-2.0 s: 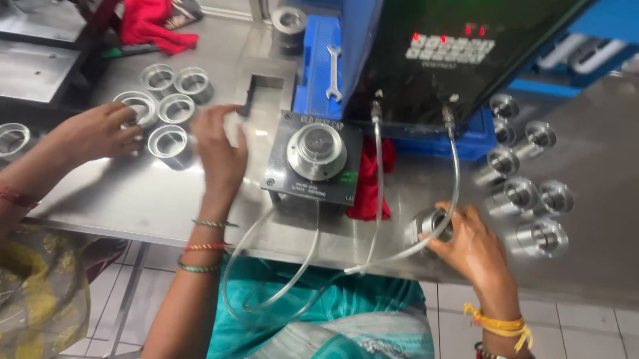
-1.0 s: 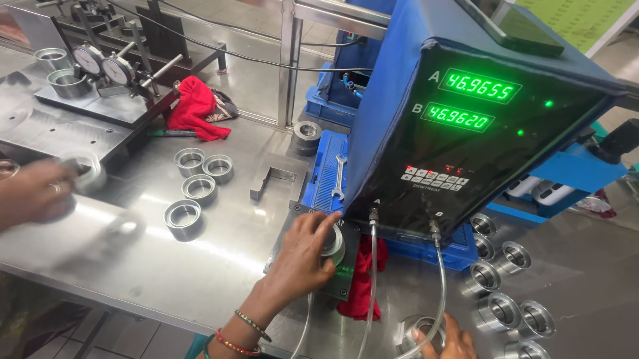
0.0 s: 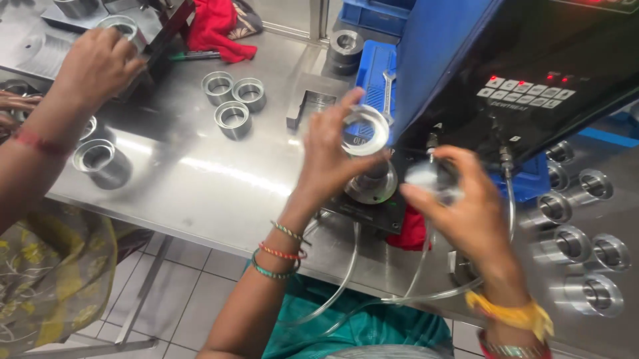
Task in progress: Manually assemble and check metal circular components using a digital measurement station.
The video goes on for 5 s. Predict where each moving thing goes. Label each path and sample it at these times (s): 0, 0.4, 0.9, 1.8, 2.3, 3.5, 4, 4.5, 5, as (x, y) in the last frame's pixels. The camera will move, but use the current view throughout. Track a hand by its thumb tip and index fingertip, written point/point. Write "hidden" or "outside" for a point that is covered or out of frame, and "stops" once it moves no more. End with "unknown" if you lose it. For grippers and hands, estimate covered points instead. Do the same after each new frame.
machined metal cup: (363, 132) (303, 146) (314, 106) (252, 122) (252, 122) hidden hidden hidden hidden
machined metal cup: (431, 182) (364, 165) (370, 160) (370, 160) (388, 162) (294, 119) (309, 122) (303, 117) (233, 123)
machined metal cup: (593, 296) (593, 296) (593, 296) (534, 261) (471, 254) (362, 165) (366, 161) stops
machined metal cup: (565, 245) (565, 245) (565, 245) (565, 245) (565, 245) (565, 245) (565, 245) (565, 245) (537, 254)
left hand: (381, 162)/(358, 93) (314, 165)/(304, 130) (310, 123)/(319, 118) (338, 142)/(331, 125) (388, 179)/(393, 133) (318, 138)/(294, 91) (311, 142)/(311, 131) (309, 136)/(302, 131) (293, 137)/(298, 119)
right hand: (410, 192)/(440, 155) (340, 180)/(364, 140) (442, 242)/(451, 213) (518, 255)/(544, 248) (463, 272)/(492, 233) (344, 179)/(363, 138) (400, 206)/(418, 174) (571, 230)/(584, 222) (509, 250)/(542, 241)

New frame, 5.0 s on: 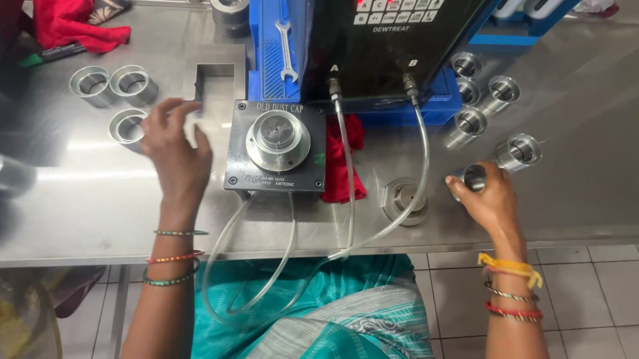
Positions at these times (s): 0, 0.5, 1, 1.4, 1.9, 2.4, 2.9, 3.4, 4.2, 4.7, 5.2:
machined metal cup: (278, 133) (287, 135) (285, 139) (291, 142) (177, 88) (219, 107) (208, 109) (146, 148) stops
machined metal cup: (471, 179) (406, 198) (406, 199) (488, 185) (262, 136) (272, 138) (272, 138) (272, 138) (272, 138) (280, 139) (266, 133)
machined metal cup: (519, 153) (519, 153) (519, 153) (519, 153) (519, 153) (510, 156) (502, 160) (475, 179) (416, 196) (413, 197) (405, 136)
left hand: (196, 131)/(195, 109) (303, 148)/(275, 98) (317, 160)/(277, 100) (311, 166)/(278, 102) (219, 106)/(168, 58) (230, 128)/(226, 115) (223, 131)/(214, 130) (185, 151)/(184, 121) (281, 140)/(265, 120) (307, 164)/(269, 113) (293, 165)/(268, 91)
right hand: (446, 183)/(474, 166) (391, 212)/(417, 172) (387, 202)/(423, 183) (455, 182)/(492, 163) (248, 156)/(257, 106) (323, 167)/(334, 129) (479, 162)/(494, 148) (450, 181)/(482, 166) (396, 208)/(424, 174) (395, 202)/(427, 178) (370, 149)/(389, 114)

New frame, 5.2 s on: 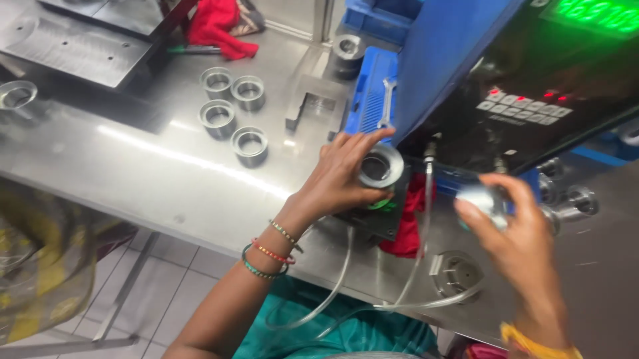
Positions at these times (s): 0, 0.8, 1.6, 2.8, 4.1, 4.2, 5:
machined metal cup: (250, 146) (250, 146) (254, 130) (246, 110) stops
machined metal cup: (378, 166) (311, 127) (285, 137) (218, 140) stops
machined metal cup: (483, 206) (371, 178) (366, 165) (366, 165) (370, 139) (343, 108) (310, 117)
machined metal cup: (535, 220) (535, 220) (536, 224) (459, 261) (430, 184) (381, 171) (364, 168)
left hand: (384, 199)/(387, 131) (309, 147)/(312, 132) (297, 155)/(281, 149) (359, 158)/(353, 146) (378, 174)/(375, 105) (359, 144)/(346, 80) (305, 133)/(313, 130)
right hand: (462, 208)/(485, 183) (360, 195)/(384, 158) (513, 241)/(541, 224) (437, 269)/(467, 237) (410, 190)/(431, 160) (363, 180)/(385, 144) (333, 214)/(341, 193)

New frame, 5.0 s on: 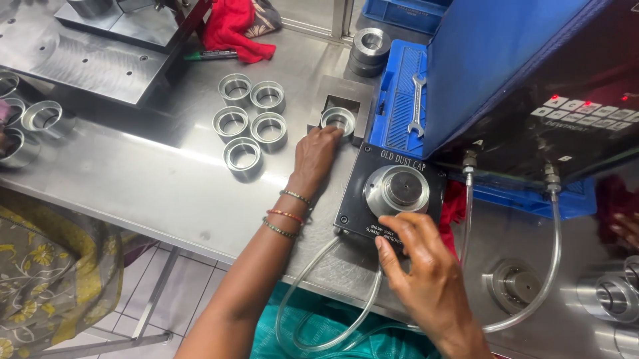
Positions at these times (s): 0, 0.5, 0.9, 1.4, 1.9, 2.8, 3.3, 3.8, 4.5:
machined metal cup: (243, 158) (243, 158) (248, 141) (200, 151) stops
machined metal cup: (337, 123) (334, 134) (289, 146) (239, 147) stops
machined metal cup: (403, 189) (403, 189) (403, 189) (403, 189) (414, 183) (413, 188) (423, 173) (331, 155) (331, 113)
machined metal cup: (609, 297) (609, 297) (609, 297) (581, 316) (529, 279) (546, 284) (516, 205) (396, 182) (391, 178)
left hand: (333, 141)/(341, 136) (341, 152)/(336, 143) (301, 159)/(287, 134) (308, 151)/(315, 128) (443, 213)/(421, 146) (432, 225)/(411, 161) (425, 210)/(431, 134) (339, 177)/(333, 134) (329, 136)/(332, 131)
right hand: (377, 245)/(384, 218) (378, 270)/(379, 254) (524, 277)/(525, 268) (557, 313)/(602, 306) (522, 301)/(540, 257) (532, 272)/(577, 267) (498, 213)/(528, 181) (370, 197)/(398, 159) (558, 292)/(580, 277)

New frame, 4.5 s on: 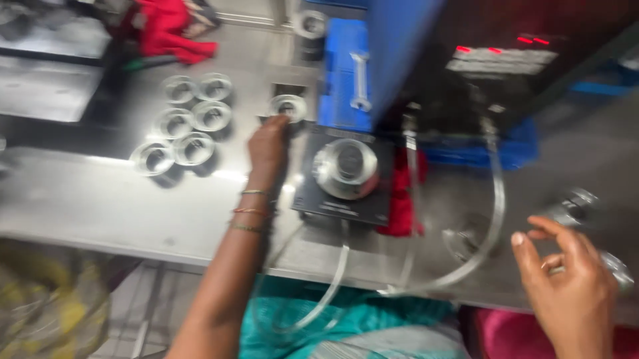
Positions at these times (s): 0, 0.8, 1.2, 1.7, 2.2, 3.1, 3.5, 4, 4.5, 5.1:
machined metal cup: (288, 109) (220, 160) stops
machined metal cup: (347, 163) (347, 163) (347, 163) (357, 168) (361, 139) (294, 108) (283, 139) (210, 184) stops
machined metal cup: (611, 270) (496, 237) (490, 236) (486, 240) (449, 174) (353, 164) (353, 164) (353, 164) (353, 164) (362, 165)
machined metal cup: (573, 207) (573, 207) (573, 207) (573, 207) (573, 207) (573, 207) (579, 226) (500, 237) (483, 239) (573, 213)
left hand: (289, 131)/(291, 125) (302, 161)/(301, 137) (320, 161)/(320, 145) (387, 192)/(347, 139) (368, 183)/(360, 101) (290, 126)/(296, 125) (298, 151)/(285, 150) (247, 146)/(227, 118) (310, 157)/(302, 137) (373, 192)/(359, 133)
right hand: (516, 242)/(535, 225) (481, 246)/(504, 215) (483, 253)/(501, 211) (475, 230)/(513, 217) (433, 180)/(452, 145) (501, 204)/(514, 188) (560, 238)/(595, 225) (489, 243)/(513, 214) (478, 255)/(487, 211) (534, 206)/(577, 202)

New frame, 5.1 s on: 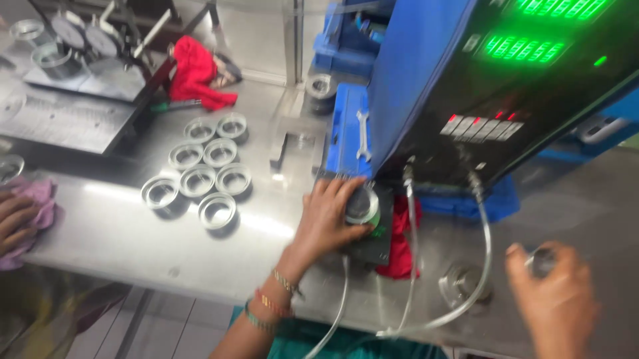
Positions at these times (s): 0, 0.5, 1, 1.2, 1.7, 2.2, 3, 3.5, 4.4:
machined metal cup: (360, 204) (292, 163) (299, 163) (301, 149) (278, 195) (210, 194) stops
machined metal cup: (539, 262) (353, 200) (355, 204) (355, 204) (355, 204) (355, 204) (366, 202) (291, 175) (270, 192)
left hand: (369, 229)/(359, 176) (309, 185)/(295, 141) (297, 180)/(301, 170) (295, 166)/(306, 158) (294, 207)/(280, 199) (290, 190)/(267, 168) (377, 229)/(362, 172) (304, 190)/(288, 156) (289, 201)/(273, 186)
right hand: (506, 253)/(541, 252) (332, 203)/(355, 175) (349, 243)/(371, 205) (359, 277)/(366, 250) (373, 321)/(374, 302) (363, 338)/(362, 324) (326, 349)/(324, 340) (328, 333)/(325, 324) (410, 278)/(401, 269)

